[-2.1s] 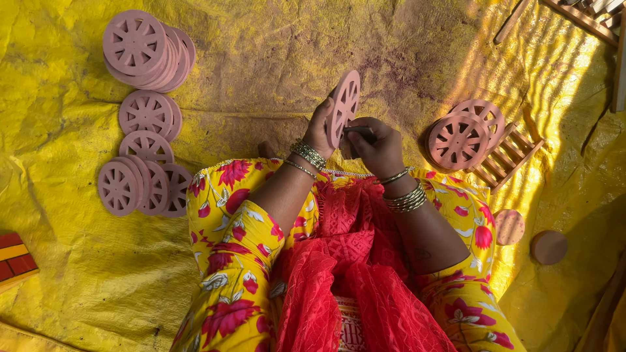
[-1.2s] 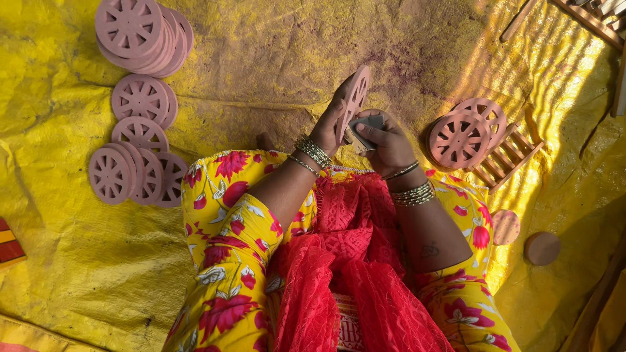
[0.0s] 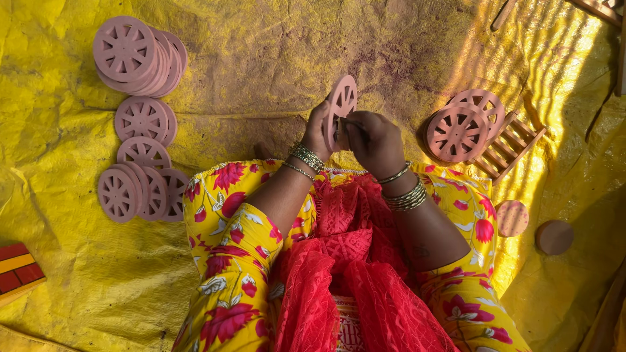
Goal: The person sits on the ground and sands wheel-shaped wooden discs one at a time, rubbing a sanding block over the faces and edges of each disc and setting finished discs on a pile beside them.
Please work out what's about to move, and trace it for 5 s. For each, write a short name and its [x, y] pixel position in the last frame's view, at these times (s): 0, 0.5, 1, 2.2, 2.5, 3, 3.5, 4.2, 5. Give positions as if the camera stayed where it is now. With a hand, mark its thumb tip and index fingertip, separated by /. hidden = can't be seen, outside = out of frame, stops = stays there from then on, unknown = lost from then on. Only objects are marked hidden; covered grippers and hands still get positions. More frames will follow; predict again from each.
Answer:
pink spoked wooden wheel: [341, 110] [343, 120] [340, 113] [353, 109] [349, 110] [342, 117] [352, 126] [342, 118] [350, 122]
dark sanding block: [347, 130] [356, 136] [384, 109] [376, 119] [367, 124] [388, 102] [379, 115] stops
left hand: [325, 101]/[349, 95] [341, 107]/[352, 89] [316, 102]/[344, 93] [356, 126]/[348, 84] [355, 125]/[349, 85] [323, 103]/[349, 92] [338, 122]/[361, 96] [324, 107]/[346, 90] [349, 122]/[359, 91]
right hand: [356, 126]/[357, 117] [353, 127]/[354, 122] [383, 101]/[389, 98] [377, 110]/[382, 105] [369, 116]/[372, 110] [387, 96]/[393, 91] [377, 108]/[385, 103] [379, 108]/[387, 102] [371, 106]/[375, 102]

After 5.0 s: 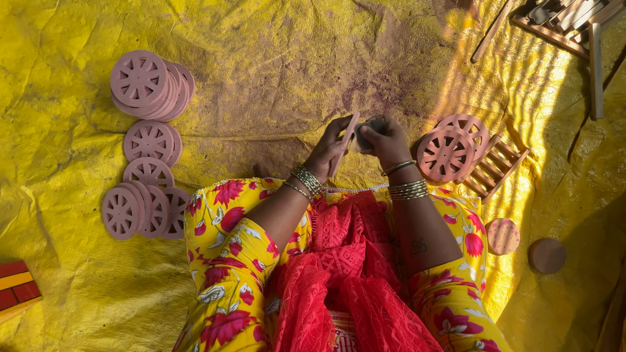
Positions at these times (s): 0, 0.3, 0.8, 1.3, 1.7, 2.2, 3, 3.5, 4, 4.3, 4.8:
pink spoked wooden wheel: [344, 144] [331, 133] [334, 141] [425, 169] [452, 154] [461, 148] stops
pink spoked wooden wheel: [120, 212] [120, 212] [120, 212] [120, 212] [120, 212] [120, 212] [120, 212] [146, 203] [160, 174] [323, 134] [330, 130]
dark sanding block: [370, 135] [355, 137] [372, 125] [446, 138] [459, 127] [389, 147] [163, 204] [183, 199] [287, 151] [391, 147] [339, 127]
left hand: [343, 143]/[352, 115] [320, 126]/[333, 104] [320, 128]/[338, 112] [408, 161]/[416, 153] [441, 160]/[438, 125] [325, 166]/[325, 148] [193, 214]/[152, 201] [197, 206]/[181, 205] [179, 176]/[173, 168] [323, 123]/[328, 127] [316, 122]/[329, 122]
right hand: [364, 129]/[367, 126] [357, 130]/[364, 125] [374, 115]/[377, 113] [451, 127]/[451, 125] [468, 120]/[471, 114] [386, 139]/[388, 138] [176, 210]/[168, 192] [185, 197]/[179, 187] [299, 158]/[300, 138] [386, 162]/[395, 138] [328, 156]/[342, 125]

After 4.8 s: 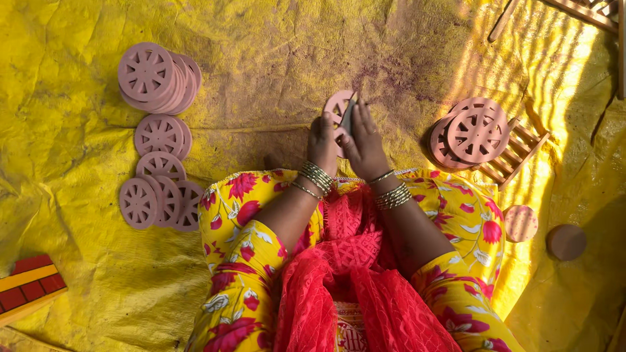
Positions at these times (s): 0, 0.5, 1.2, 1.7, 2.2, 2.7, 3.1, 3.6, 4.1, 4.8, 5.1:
pink spoked wooden wheel: [340, 119] [355, 127] [355, 144] [363, 145] [371, 146] [363, 154] [342, 107] [344, 122] [348, 126] [345, 124] [348, 121]
dark sanding block: [349, 115] [375, 114] [369, 127] [375, 129] [381, 132] [366, 137] [355, 141] [355, 131] [356, 119] [380, 116] [369, 124]
left hand: [325, 111]/[339, 111] [359, 131]/[352, 134] [361, 139]/[359, 135] [365, 147]/[365, 139] [370, 161]/[362, 139] [365, 164]/[372, 146] [347, 126]/[341, 109] [333, 129]/[349, 103] [329, 119]/[346, 109] [313, 117]/[325, 108] [317, 108]/[316, 102]
right hand: [338, 145]/[352, 113] [370, 121]/[379, 98] [370, 137]/[369, 109] [353, 143]/[353, 127] [392, 109]/[378, 120] [374, 121]/[369, 120] [369, 117]/[353, 129] [343, 142]/[355, 107] [352, 132]/[370, 99] [389, 105]/[381, 99] [362, 119]/[362, 105]

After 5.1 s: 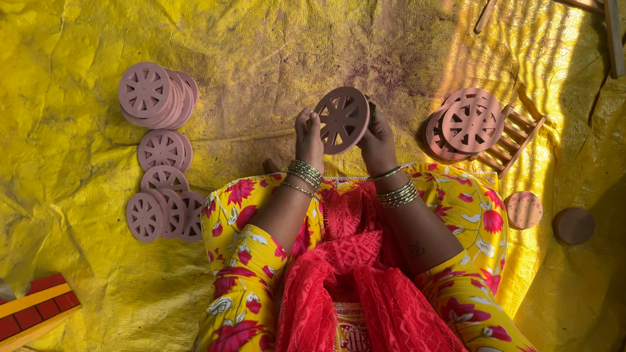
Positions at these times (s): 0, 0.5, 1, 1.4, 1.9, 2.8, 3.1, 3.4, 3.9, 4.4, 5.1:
pink spoked wooden wheel: [341, 120] [323, 107] [350, 129] [361, 120] [357, 123] [340, 117] [352, 126] [355, 126] [367, 128] [358, 136] [343, 120]
dark sanding block: [363, 122] [343, 138] [368, 114] [378, 141] [370, 107] [363, 126] [377, 127] [375, 126] [380, 139] [375, 149] [368, 124]
left hand: [311, 112]/[311, 106] [299, 113]/[327, 103] [327, 131]/[353, 126] [367, 145]/[363, 130] [351, 138]/[356, 117] [313, 121]/[336, 115] [334, 129]/[352, 125] [346, 130]/[362, 117] [362, 143]/[367, 120] [357, 153]/[357, 126] [333, 124]/[342, 109]
right hand: [356, 118]/[355, 105] [353, 142]/[347, 129] [367, 120]/[373, 114] [381, 140]/[377, 127] [374, 124]/[371, 110] [363, 126]/[360, 114] [379, 122]/[378, 103] [369, 126]/[372, 112] [381, 116]/[383, 113] [373, 123]/[366, 127] [353, 127]/[363, 112]

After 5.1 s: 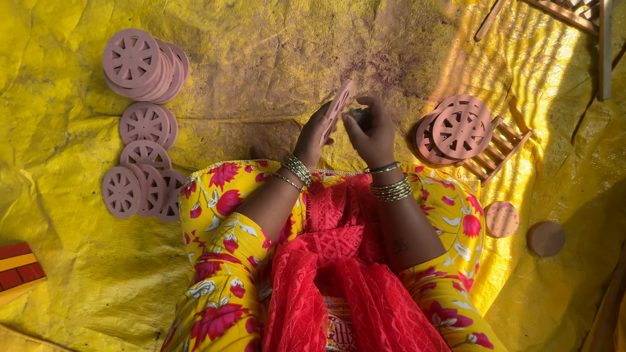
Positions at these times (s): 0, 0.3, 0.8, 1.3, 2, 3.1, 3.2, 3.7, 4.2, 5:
pink spoked wooden wheel: [335, 112] [345, 131] [352, 116] [349, 124] [350, 117] [336, 97] [337, 99] [342, 108] [347, 113] [352, 120]
dark sanding block: [360, 119] [366, 121] [363, 140] [362, 117] [356, 124] [335, 118] [334, 118] [335, 125] [359, 114] [371, 116]
left hand: [325, 116]/[336, 102] [336, 123]/[353, 132] [350, 133]/[353, 107] [334, 119]/[349, 118] [335, 114]/[352, 112] [316, 109]/[329, 105] [319, 109]/[334, 105] [338, 116]/[343, 115] [338, 124]/[343, 116] [349, 124]/[348, 120]
right hand: [345, 121]/[357, 107] [354, 119]/[363, 113] [354, 120]/[350, 123] [352, 115]/[362, 113] [345, 124]/[355, 119] [343, 127]/[336, 115] [342, 127]/[334, 115] [331, 141]/[336, 107] [357, 123]/[346, 109] [364, 110]/[361, 111]

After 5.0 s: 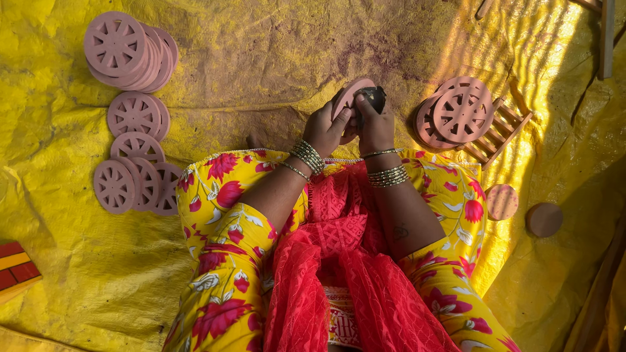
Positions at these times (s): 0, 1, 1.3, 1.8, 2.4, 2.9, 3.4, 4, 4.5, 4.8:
pink spoked wooden wheel: [351, 106] [346, 104] [347, 110] [335, 100] [330, 92] [332, 92] [327, 97] [321, 95] [323, 85] [336, 95]
dark sanding block: [371, 101] [347, 107] [365, 101] [335, 121] [355, 107] [339, 117] [330, 126] [334, 118] [355, 102] [359, 103]
left hand: [348, 110]/[346, 106] [337, 104]/[341, 111] [327, 96]/[342, 105] [320, 93]/[336, 99] [301, 87]/[323, 81] [326, 95]/[329, 84] [320, 93]/[325, 84] [305, 89]/[315, 79] [299, 88]/[311, 88] [311, 89]/[321, 93]
right hand: [363, 95]/[360, 95] [342, 112]/[349, 109] [365, 96]/[359, 96] [333, 124]/[339, 120] [342, 113]/[340, 110] [332, 124]/[335, 119] [328, 127]/[332, 120] [326, 122]/[326, 122] [347, 101]/[351, 96] [349, 104]/[352, 101]

